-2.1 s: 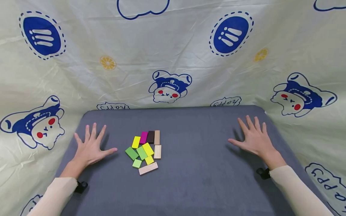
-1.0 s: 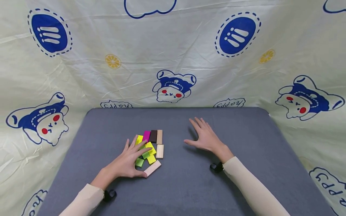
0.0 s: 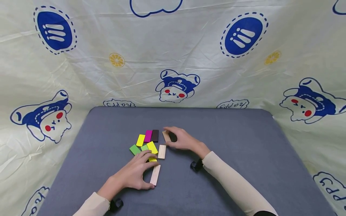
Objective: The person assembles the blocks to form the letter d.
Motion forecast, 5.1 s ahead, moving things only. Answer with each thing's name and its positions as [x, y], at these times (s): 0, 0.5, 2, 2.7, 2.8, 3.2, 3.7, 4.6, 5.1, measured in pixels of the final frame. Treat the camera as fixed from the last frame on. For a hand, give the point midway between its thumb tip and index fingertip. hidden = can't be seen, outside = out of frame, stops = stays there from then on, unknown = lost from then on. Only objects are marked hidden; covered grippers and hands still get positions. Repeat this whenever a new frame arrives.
long pale wooden block: [155, 175] [158, 178] [189, 158] [203, 162] stops
long tan wooden block: [167, 137] [167, 138] [203, 131] [206, 134] [206, 134] [203, 140] [201, 144] stops
left hand: [164, 174] [167, 177] [198, 156] [209, 160] [210, 161] [208, 159] [208, 160] [209, 160] [203, 155]
right hand: [171, 135] [172, 136] [208, 130] [211, 133] [211, 134] [208, 139] [206, 143] stops

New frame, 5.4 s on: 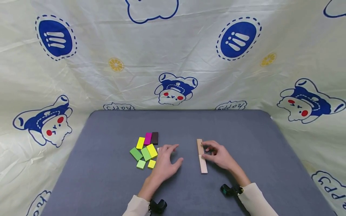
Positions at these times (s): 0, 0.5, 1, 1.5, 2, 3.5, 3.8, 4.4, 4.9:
short pale wooden block: [158, 149] [158, 149] [161, 153] [161, 153] [165, 150] [190, 129] [192, 129] [197, 131] [198, 133]
left hand: [185, 151] [168, 151] [167, 152] [168, 153] [172, 150] [195, 129] [198, 129] [202, 130] [204, 132]

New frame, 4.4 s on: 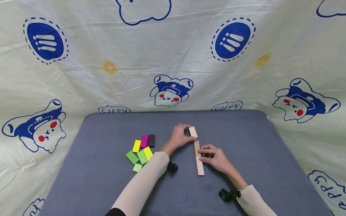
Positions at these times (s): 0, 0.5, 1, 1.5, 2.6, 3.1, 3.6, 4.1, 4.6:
dark brown block: [151, 140] [151, 140] [151, 140] [151, 140] [151, 140] [151, 140] [151, 140] [154, 139] [159, 134]
left hand: [199, 132] [200, 134] [200, 133] [199, 132] [195, 134] [175, 137] [159, 138] [162, 138] [165, 133]

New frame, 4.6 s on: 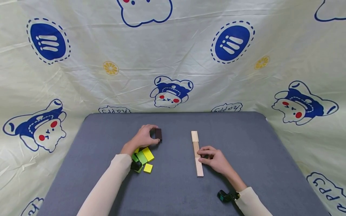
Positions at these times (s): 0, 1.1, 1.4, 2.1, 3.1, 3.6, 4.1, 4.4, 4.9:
dark brown block: [158, 134] [183, 123] [187, 122] [191, 123] [193, 125] stops
left hand: [165, 134] [189, 123] [193, 122] [196, 122] [199, 125] [199, 125] [196, 122] [192, 126] [173, 133]

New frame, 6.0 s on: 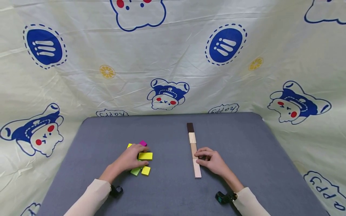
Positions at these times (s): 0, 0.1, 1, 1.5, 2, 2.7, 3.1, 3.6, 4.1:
yellow rectangular block: [145, 156] [145, 156] [149, 149] [158, 144] [169, 142] [177, 142] [181, 143] [184, 144] [184, 144]
left hand: [156, 155] [156, 155] [159, 148] [168, 144] [179, 142] [186, 140] [191, 141] [192, 143] [194, 143]

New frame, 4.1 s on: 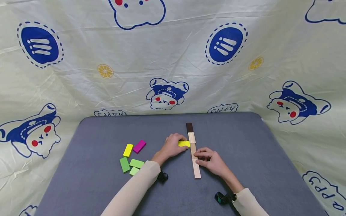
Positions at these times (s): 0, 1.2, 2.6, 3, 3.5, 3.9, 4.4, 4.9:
magenta block: [139, 146] [139, 146] [139, 146] [139, 146] [141, 146] [143, 144] [151, 143] [161, 145]
left hand: [193, 143] [190, 143] [152, 142] [148, 144] [148, 145] [151, 143] [158, 141] [168, 144]

